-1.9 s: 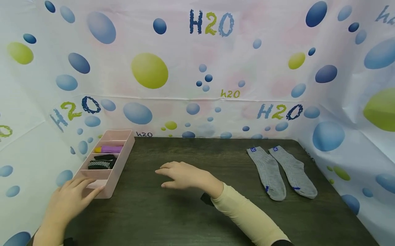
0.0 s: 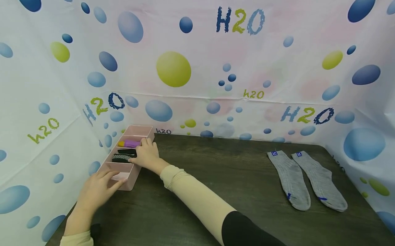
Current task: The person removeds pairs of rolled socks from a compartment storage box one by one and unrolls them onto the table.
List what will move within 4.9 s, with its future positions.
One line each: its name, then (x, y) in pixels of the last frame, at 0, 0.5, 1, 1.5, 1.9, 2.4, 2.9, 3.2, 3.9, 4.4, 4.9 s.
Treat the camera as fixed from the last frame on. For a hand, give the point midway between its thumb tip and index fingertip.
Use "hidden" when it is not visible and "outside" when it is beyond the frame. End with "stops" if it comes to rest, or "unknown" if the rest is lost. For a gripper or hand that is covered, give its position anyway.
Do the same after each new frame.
black and white striped sock: (123, 156) (123, 157) (122, 157) (122, 157) (121, 155) (125, 148) (131, 148) (139, 149) (157, 151) (170, 155) (185, 155)
right hand: (132, 158) (131, 160) (130, 161) (130, 160) (129, 156) (131, 149) (139, 149) (145, 150) (163, 152) (175, 156) (191, 156)

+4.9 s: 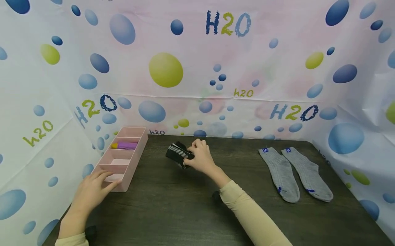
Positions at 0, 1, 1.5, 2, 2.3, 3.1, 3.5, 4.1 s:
black and white striped sock: (178, 154) (200, 161) (207, 165) (209, 170) (210, 170) (215, 170) (216, 170) (220, 171)
left hand: (115, 178) (144, 156) (171, 151) (192, 160) (194, 163) (208, 169) (209, 168) (217, 171)
right hand: (184, 155) (206, 162) (214, 167) (216, 171) (218, 172) (223, 164) (225, 168) (224, 179)

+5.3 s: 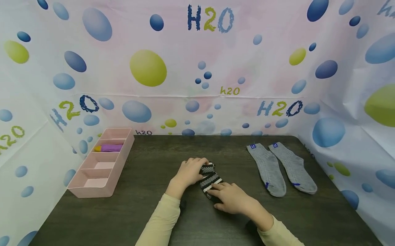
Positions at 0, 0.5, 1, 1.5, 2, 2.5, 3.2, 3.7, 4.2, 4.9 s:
black and white striped sock: (210, 179) (207, 179) (205, 181) (206, 180) (206, 180) (205, 176) (204, 173) (204, 173) (204, 173) (201, 172)
left hand: (206, 171) (203, 163) (204, 163) (204, 164) (205, 165) (206, 156) (206, 142) (210, 145) (214, 144) (205, 146)
right hand: (210, 201) (208, 205) (203, 211) (204, 210) (204, 210) (204, 210) (204, 210) (203, 210) (203, 209) (204, 207)

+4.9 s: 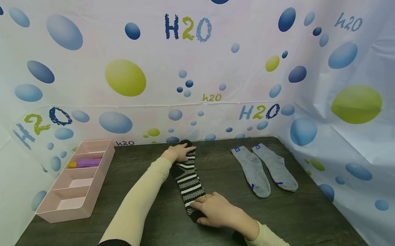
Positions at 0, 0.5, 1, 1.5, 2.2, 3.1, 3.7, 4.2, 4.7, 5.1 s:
black and white striped sock: (188, 179) (186, 179) (184, 176) (183, 175) (189, 184) (211, 185) (227, 182) (229, 180) stops
left hand: (190, 152) (171, 158) (162, 167) (156, 184) (173, 217) (213, 235) (230, 227) (233, 219) (231, 220) (228, 218)
right hand: (193, 216) (202, 201) (203, 183) (204, 174) (200, 165) (202, 166) (215, 162) (217, 161) (217, 151) (216, 149)

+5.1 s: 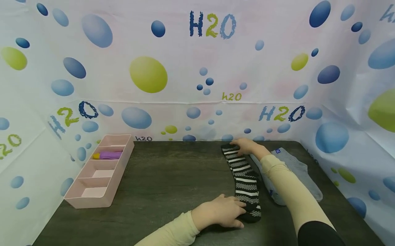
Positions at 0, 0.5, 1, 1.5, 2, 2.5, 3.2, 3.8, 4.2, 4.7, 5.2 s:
black and white striped sock: (245, 181) (243, 178) (242, 177) (243, 176) (244, 177) (245, 176) (240, 168) (220, 167) (214, 172) (214, 175) (213, 176)
left hand: (245, 222) (244, 218) (243, 219) (245, 218) (244, 218) (245, 216) (237, 210) (214, 213) (208, 220) (206, 224) (206, 223)
right hand: (233, 150) (232, 148) (233, 152) (234, 149) (234, 149) (235, 147) (235, 142) (221, 143) (213, 145) (211, 149) (210, 150)

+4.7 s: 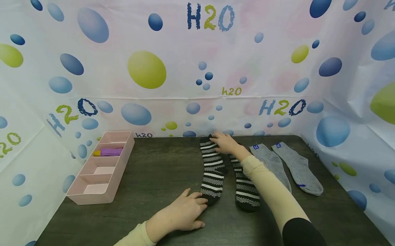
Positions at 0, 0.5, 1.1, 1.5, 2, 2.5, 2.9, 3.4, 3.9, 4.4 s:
black and white striped sock: (213, 170) (212, 171) (201, 168) stops
left hand: (207, 219) (207, 218) (191, 201) (170, 186) (132, 181) (101, 185) (99, 190) stops
right hand: (211, 145) (210, 145) (206, 149) (196, 156) (178, 161) (156, 167) (138, 167) (124, 163) (114, 155) (114, 153)

